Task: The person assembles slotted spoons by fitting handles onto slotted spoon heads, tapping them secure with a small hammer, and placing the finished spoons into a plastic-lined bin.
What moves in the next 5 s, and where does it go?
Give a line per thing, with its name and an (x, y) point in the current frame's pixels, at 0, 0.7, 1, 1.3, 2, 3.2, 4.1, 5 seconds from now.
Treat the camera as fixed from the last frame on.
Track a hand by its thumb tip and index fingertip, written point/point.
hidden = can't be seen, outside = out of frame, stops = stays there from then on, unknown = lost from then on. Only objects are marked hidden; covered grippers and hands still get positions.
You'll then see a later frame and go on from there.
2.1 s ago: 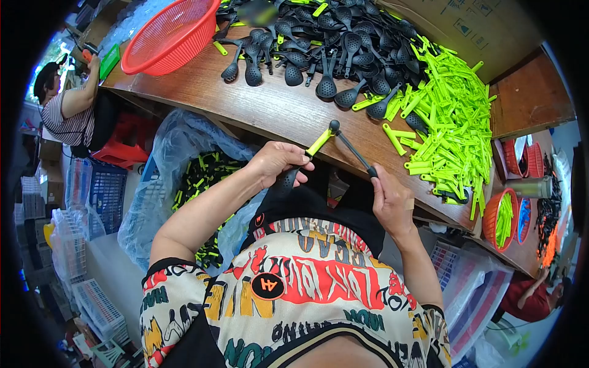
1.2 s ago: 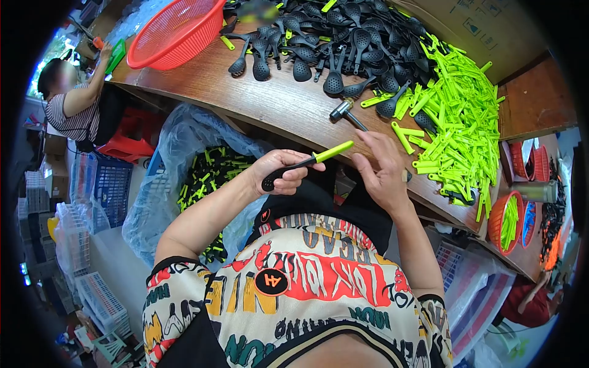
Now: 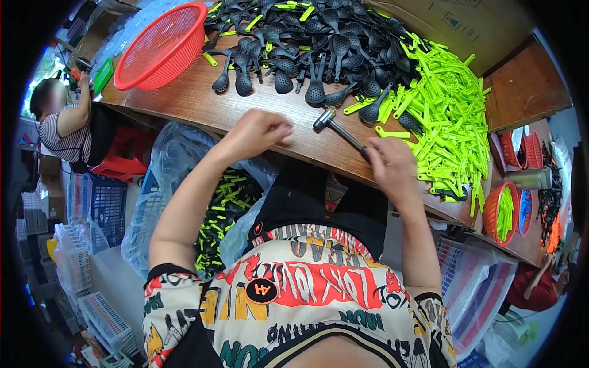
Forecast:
black slotted spoon head: (339, 97) (352, 93) (357, 91) (361, 107) (346, 95) (346, 100) (345, 102) (335, 109)
lime green handle piece: hidden hidden (410, 86) (401, 92) (404, 112) (385, 136) (376, 149) (394, 128)
left hand: (290, 131)/(287, 132) (351, 94)/(345, 92) (352, 90)/(354, 88) (366, 91)/(367, 95) (367, 103)/(373, 105) (367, 114)/(371, 114) (363, 123)/(367, 120) (364, 116)/(368, 108)
right hand: (370, 151)/(373, 144) (396, 98)/(406, 98) (412, 94)/(414, 97) (404, 100)/(401, 102) (405, 115)/(404, 117) (384, 137)/(386, 135) (399, 126)/(397, 118) (400, 133)/(405, 131)

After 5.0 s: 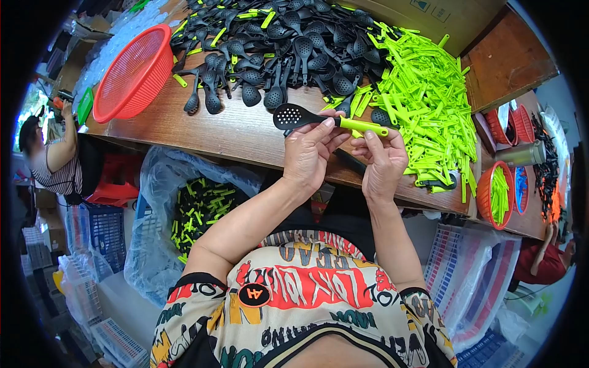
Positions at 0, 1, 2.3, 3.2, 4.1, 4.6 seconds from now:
small hammer: (344, 156) (344, 156) (320, 171) (318, 152) (331, 154) (331, 154)
black slotted spoon head: (298, 117) (292, 121) (277, 190) (253, 202) hidden hidden
lime green handle piece: (363, 127) (349, 140) (292, 157) (279, 164) hidden hidden
lime green handle piece: (363, 127) (349, 140) (292, 157) (279, 164) hidden hidden
left hand: (328, 119)/(333, 110) (318, 126)/(326, 105) (287, 173)/(289, 178) (267, 184)/(271, 183) (353, 105)/(353, 99) (336, 88)/(342, 85)
right hand: (370, 131)/(375, 128) (352, 149)/(353, 136) (354, 197)/(351, 180) (347, 169)/(347, 155) (387, 107)/(394, 106) (378, 119)/(384, 110)

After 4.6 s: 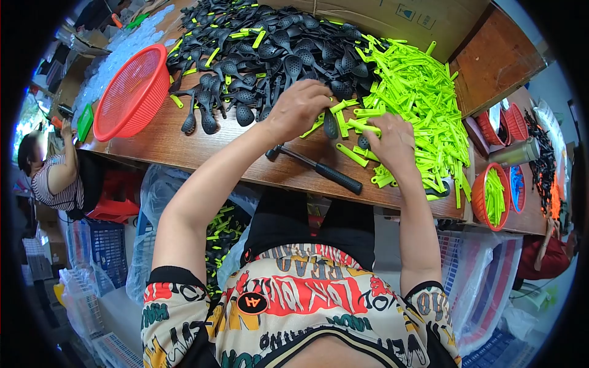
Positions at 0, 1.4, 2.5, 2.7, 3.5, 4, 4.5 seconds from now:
black slotted spoon head: (329, 120) (313, 95) (309, 100) (312, 98) (311, 110) (310, 115) (295, 112)
lime green handle piece: hidden hidden (349, 96) (370, 102) (350, 135) (355, 148) (340, 149)
left hand: (324, 106)/(329, 103) (316, 108)/(310, 113) (318, 110)/(321, 118) (319, 106)/(331, 116) (331, 119)/(328, 122) (333, 125)/(335, 127) (323, 128)/(325, 122)
right hand: (367, 133)/(372, 124) (347, 117)/(342, 111) (356, 101)/(359, 99) (363, 110)/(373, 94) (354, 142)/(355, 135) (355, 147)/(357, 142) (388, 155)/(392, 157)

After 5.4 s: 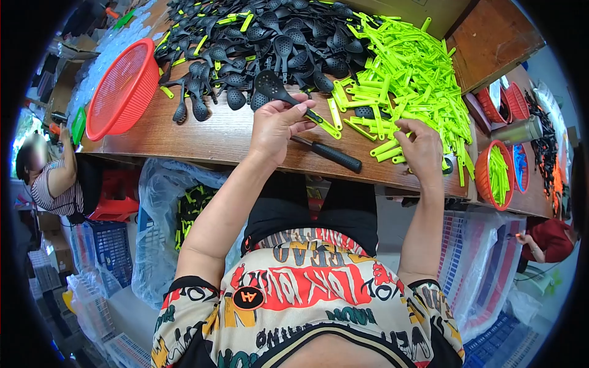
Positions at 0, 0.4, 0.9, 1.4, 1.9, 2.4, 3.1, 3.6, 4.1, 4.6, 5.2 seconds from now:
small hammer: (318, 148) (318, 148) (318, 148) (318, 148) (318, 148) (318, 148) (318, 148) (318, 148) (309, 132) (302, 169) (315, 156)
black slotted spoon head: (276, 90) (279, 92) (275, 94) (286, 97) (293, 100) (298, 119) (286, 106) (269, 203) (262, 195) (264, 189) (253, 195)
lime green handle piece: (325, 125) (328, 128) (327, 130) (335, 135) (345, 132) (350, 131) (330, 135) (297, 178) (279, 151) (281, 148) (277, 156)
lime green handle piece: hidden hidden hidden (380, 144) (351, 135) (350, 131) (330, 135) (297, 178) (279, 151) (281, 148) (277, 156)
left hand: (304, 103)/(306, 98) (307, 105)/(309, 100) (302, 107)/(306, 101) (313, 111)/(315, 105) (323, 114)/(323, 106) (337, 133)/(331, 107) (323, 140)/(319, 112) (287, 179)/(295, 185) (270, 173)/(275, 174) (271, 170)/(276, 174) (263, 176)/(268, 176)
right hand: (398, 131)/(399, 123) (402, 145)/(401, 136) (413, 138)/(414, 128) (388, 148)/(389, 144) (362, 140)/(361, 135) (348, 131)/(353, 129) (330, 143)/(332, 136) (315, 178)/(303, 164) (329, 152)/(334, 149) (334, 188)/(326, 170) (341, 176)/(334, 159)

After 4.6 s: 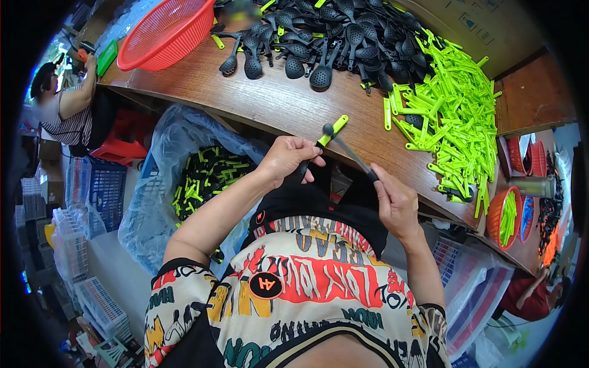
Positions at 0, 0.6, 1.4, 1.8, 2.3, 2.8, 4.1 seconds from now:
small hammer: (354, 156) (368, 147) (391, 128) stops
black slotted spoon head: (304, 166) (291, 169) hidden hidden hidden hidden hidden
black slotted spoon head: (321, 74) (321, 74) (321, 74) (325, 75) (365, 73) (375, 86) (334, 82)
lime green handle piece: hidden hidden hidden (417, 128) (422, 114) (405, 134) (375, 119)
left hand: (317, 148)/(319, 154) (308, 151)/(311, 154) (271, 112)/(268, 107) (321, 58)/(325, 55) (372, 91)/(374, 88) (396, 111)/(393, 106) (368, 97)/(361, 90)
right hand: (378, 183)/(376, 164) (385, 174)/(385, 156) (401, 120)/(404, 117) (421, 120)/(421, 123) (429, 110)/(427, 106) (402, 137)/(402, 127) (390, 124)/(392, 126)

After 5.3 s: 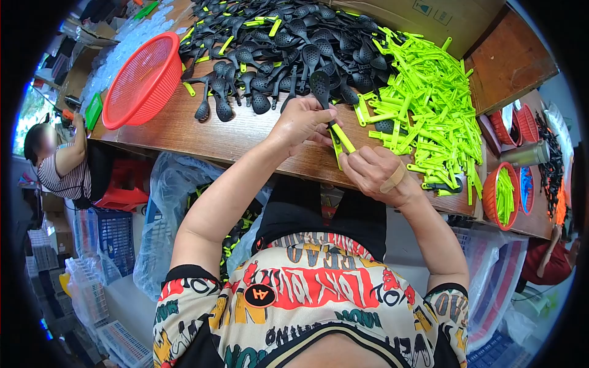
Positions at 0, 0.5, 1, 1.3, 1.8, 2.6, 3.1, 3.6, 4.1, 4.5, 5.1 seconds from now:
small hammer: (333, 154) (333, 154) (333, 154) (333, 154) (333, 154) (326, 162) (324, 170) (333, 156) (331, 144) (342, 149) (342, 149)
black slotted spoon head: (321, 91) (308, 88) (301, 93) (310, 96) (283, 177) (280, 194) (276, 196) (266, 201) (230, 205) hidden hidden
lime green handle piece: (337, 147) (344, 129) (345, 129) (347, 135) (326, 161) (297, 156) (296, 159) (294, 162) (253, 189) hidden hidden
lime green handle piece: (344, 139) (344, 129) (345, 129) (347, 135) (326, 161) (297, 156) (296, 159) (294, 162) (253, 189) hidden hidden
black slotted spoon head: (289, 99) (289, 99) (289, 99) (289, 99) (289, 99) (289, 99) (289, 99) (289, 99) (289, 99) (289, 99) (304, 92)
left hand: (336, 113)/(335, 112) (337, 112)/(334, 101) (334, 120)/(330, 100) (340, 130)/(334, 102) (314, 156)/(327, 157) (288, 175)/(292, 181) (288, 175)/(291, 179) (280, 181)/(284, 180) (243, 201)/(243, 201) (242, 164)/(238, 161) (304, 91)/(303, 92)
right hand: (357, 168)/(347, 156) (353, 140)/(354, 133) (355, 133)/(357, 126) (344, 144)/(344, 141) (343, 165)/(335, 151) (349, 183)/(347, 179) (341, 192)/(337, 179) (351, 175)/(351, 166) (345, 152)/(350, 145) (370, 117)/(370, 113) (412, 119)/(412, 113)

